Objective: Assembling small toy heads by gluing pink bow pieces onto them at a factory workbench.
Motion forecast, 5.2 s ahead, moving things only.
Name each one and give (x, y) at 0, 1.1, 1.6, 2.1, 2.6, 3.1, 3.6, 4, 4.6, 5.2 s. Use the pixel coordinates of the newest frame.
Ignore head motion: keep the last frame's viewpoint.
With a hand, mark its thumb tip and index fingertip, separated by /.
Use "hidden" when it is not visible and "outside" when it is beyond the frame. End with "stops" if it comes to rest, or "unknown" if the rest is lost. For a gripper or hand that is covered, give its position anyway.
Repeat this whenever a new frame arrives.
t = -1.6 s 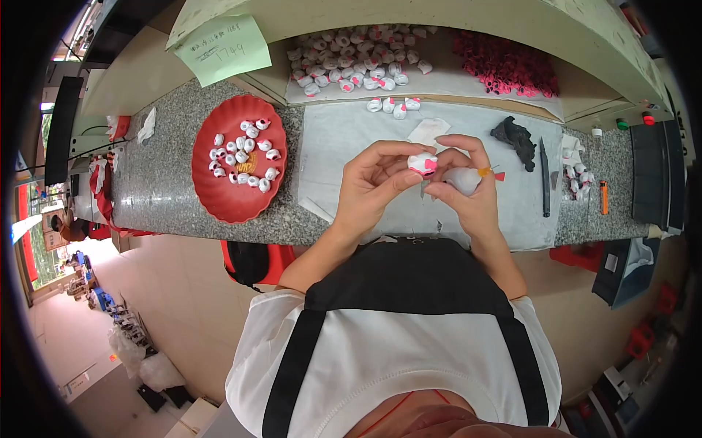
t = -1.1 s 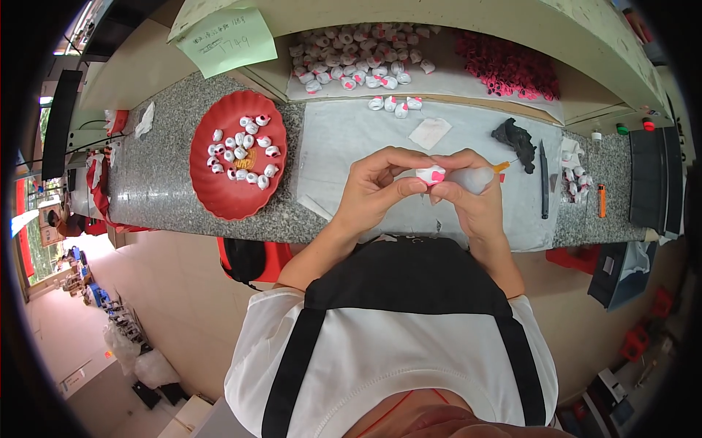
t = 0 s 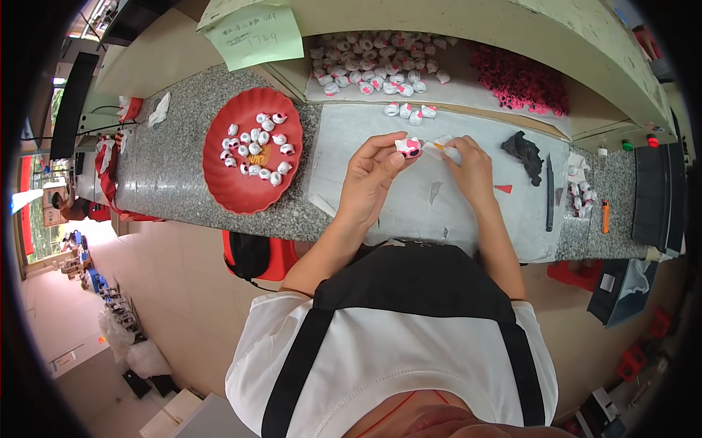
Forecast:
clear glue bottle with orange nozzle: (453, 153) (469, 177) (471, 178) (464, 181) (465, 158) (442, 161) (457, 160) (495, 169) (509, 200) (495, 204)
white toy head with pink bow: (408, 148) (432, 164) (431, 168) (423, 171) (400, 161) (374, 155) hidden hidden hidden hidden
white toy head with pink bow: (429, 111) (429, 111) (429, 111) (429, 111) (429, 111) (429, 111) (429, 111) (430, 115) (434, 151) (434, 154)
small white tissue: (437, 147) (412, 143) (412, 143) (412, 143) (412, 143) (407, 156) (415, 162) stops
left hand: (399, 156)/(403, 135) (422, 172)/(426, 149) (422, 176)/(428, 156) (415, 179)/(419, 159) (400, 173)/(398, 150) (375, 166)/(370, 144) (346, 133)/(344, 122) (428, 125)/(433, 113) (434, 168)/(433, 133) unknown
right hand: (449, 156)/(452, 143) (436, 178)/(436, 148) (441, 180)/(435, 157) (431, 183)/(428, 161) (441, 160)/(442, 143) (432, 161)/(433, 151) (448, 165)/(452, 142) (489, 181)/(490, 156) (489, 210)/(528, 194) (469, 218)/(511, 200)

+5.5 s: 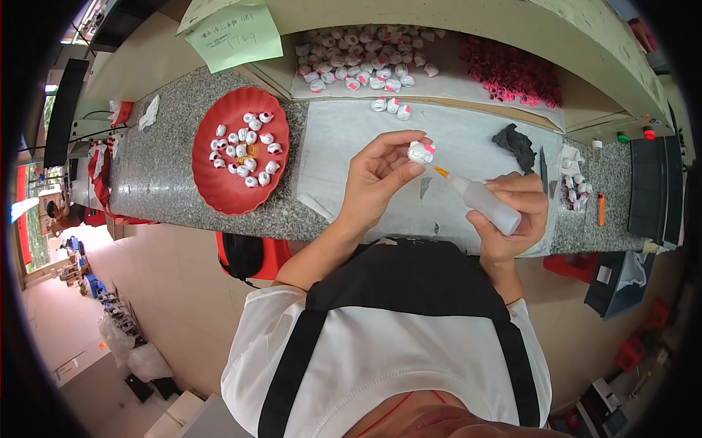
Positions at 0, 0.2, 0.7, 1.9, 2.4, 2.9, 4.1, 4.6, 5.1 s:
clear glue bottle with orange nozzle: (486, 203) (487, 203) (484, 204) (481, 108) (484, 68) (514, 103) (471, 163) (459, 176) (459, 181)
white toy head with pink bow: (421, 151) (420, 152) (424, 154) (334, 126) (340, 131) (365, 131) (421, 158) (413, 160) (417, 177)
small pink and black plastic piece: hidden hidden hidden hidden hidden (494, 93) (422, 165) (417, 166) (420, 186)
left hand: (421, 171)/(419, 135) (420, 170)/(418, 134) (423, 170)/(422, 136) (347, 143)/(334, 111) (351, 143)/(342, 112) (372, 147)/(367, 115) (415, 171)/(416, 149) (407, 174)/(408, 148) (410, 188)/(413, 167)
right hand: (461, 217)/(503, 195) (463, 212)/(505, 196) (459, 218)/(501, 198) (479, 120)/(490, 104) (478, 70)/(475, 59) (494, 97)/(493, 86) (436, 167)/(442, 162) (424, 178)/(429, 152) (421, 187)/(421, 164)

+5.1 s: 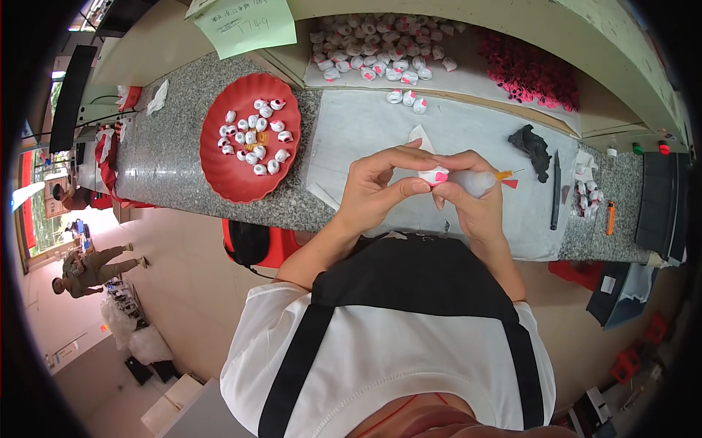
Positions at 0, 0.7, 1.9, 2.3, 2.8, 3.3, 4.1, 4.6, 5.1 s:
clear glue bottle with orange nozzle: (475, 182) (477, 178) (444, 160) (452, 162) (449, 201) (460, 197) (464, 188) (465, 168) (500, 179)
white toy head with pink bow: (433, 175) (435, 165) (370, 148) (373, 147) (404, 164) (409, 168) (418, 179) (269, 139) hidden
small white tissue: (420, 137) (420, 137) (420, 137) (420, 156) (410, 152) (418, 156) (445, 161) stops
small pink and black plastic piece: (435, 184) (438, 174) (375, 153) (378, 152) hidden hidden hidden hidden hidden
left hand: (425, 186)/(430, 165) (426, 178)/(431, 152) (370, 161)/(370, 142) (366, 159)/(367, 139) (410, 176)/(401, 154) (410, 183)/(403, 157) (417, 192)/(415, 167) (296, 147)/(287, 128) (419, 112)/(428, 101)
right hand: (436, 185)/(437, 161) (439, 179)/(439, 151) (420, 166)/(418, 149) (431, 163)/(433, 152) (425, 173)/(430, 165) (431, 178)/(437, 169) (427, 188)/(426, 170) (438, 174)/(442, 139) (494, 189)/(495, 162)

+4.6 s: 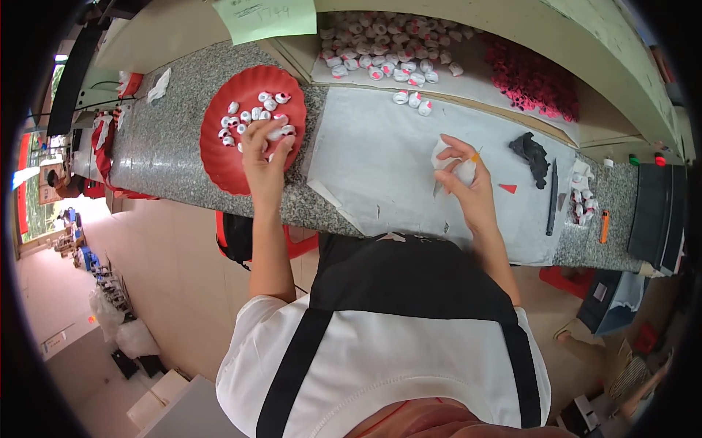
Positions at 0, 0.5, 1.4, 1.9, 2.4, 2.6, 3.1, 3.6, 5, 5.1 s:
clear glue bottle with orange nozzle: (466, 171) (501, 182) (505, 219) (503, 222) (505, 224) (503, 224) (501, 227) (519, 185) (487, 169) (489, 169)
white toy head with pink bow: (426, 107) (431, 120) (444, 155) (446, 158) (448, 161) (448, 162) (448, 163) (413, 137) (439, 152) (442, 156)
left hand: (300, 142)/(293, 122) (423, 115)/(433, 105) (443, 175)/(439, 139) unknown
right hand: (440, 176)/(446, 142) (495, 192)/(497, 167) (473, 231)/(523, 213) (480, 236)/(520, 214) (481, 236)/(523, 217) (479, 237)/(521, 218) (477, 238)/(518, 218) (502, 187)/(528, 176) (454, 172)/(457, 167) (454, 172)/(457, 167)

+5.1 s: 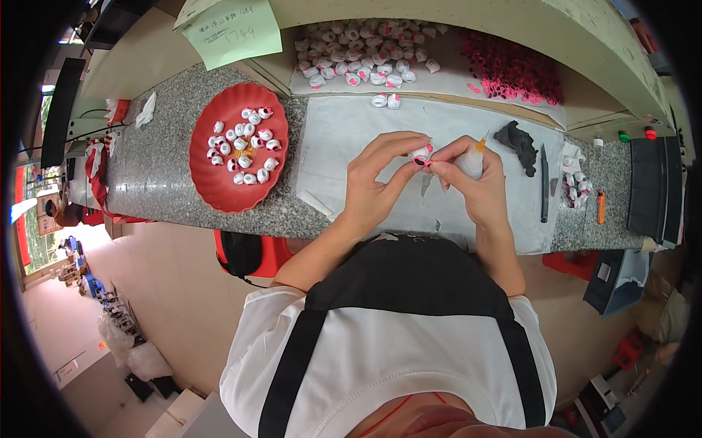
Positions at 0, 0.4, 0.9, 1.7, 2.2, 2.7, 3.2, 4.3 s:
clear glue bottle with orange nozzle: (472, 161) (468, 149) (461, 167) (476, 174) (476, 178) (479, 177) (481, 177) (474, 182)
white toy head with pink bow: (421, 153) (418, 143) (211, 96) (440, 168) (440, 173) (441, 166) (445, 178) (434, 169)
small white tissue: hidden hidden (417, 178) (432, 144) stops
small pink and black plastic piece: (421, 162) (418, 150) (222, 99) (441, 178) hidden hidden hidden hidden
left hand: (418, 164)/(422, 141) (414, 160)/(417, 132) (227, 117)/(211, 87) (432, 183)/(437, 157) (434, 183)/(439, 160) (433, 177)/(439, 154) (435, 192)/(443, 167) (423, 177)/(430, 159)
right hand: (437, 167)/(440, 161) (433, 152)/(443, 150) (434, 171)/(442, 158) (442, 186)/(441, 155) (441, 188)/(445, 162) (446, 182)/(445, 155) (451, 190)/(449, 165) (443, 184)/(440, 161)

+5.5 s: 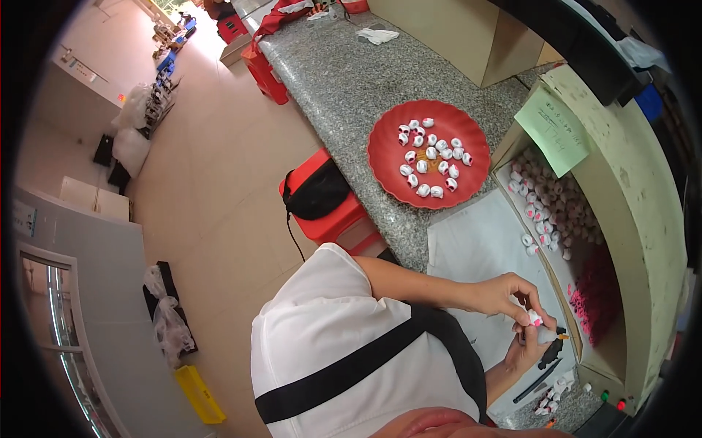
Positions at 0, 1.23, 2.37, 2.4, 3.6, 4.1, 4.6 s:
clear glue bottle with orange nozzle: (545, 335) (531, 330) (566, 364) (566, 364) (545, 363) stops
white toy head with pink bow: (533, 318) (490, 186) hidden hidden hidden hidden hidden
white toy head with pink bow: (532, 250) (532, 250) (536, 299) (537, 299) (536, 302) (533, 306) (531, 305)
left hand: (527, 324)/(538, 317) (487, 197)/(494, 181) (531, 306)/(547, 292) (530, 308)/(546, 293) (530, 311)/(546, 291) (526, 314)/(544, 297) (522, 316)/(542, 302)
right hand: (530, 326)/(543, 314) (519, 319)/(534, 301) (566, 367)/(577, 365) (564, 367)/(576, 366) (529, 359)/(554, 368) stops

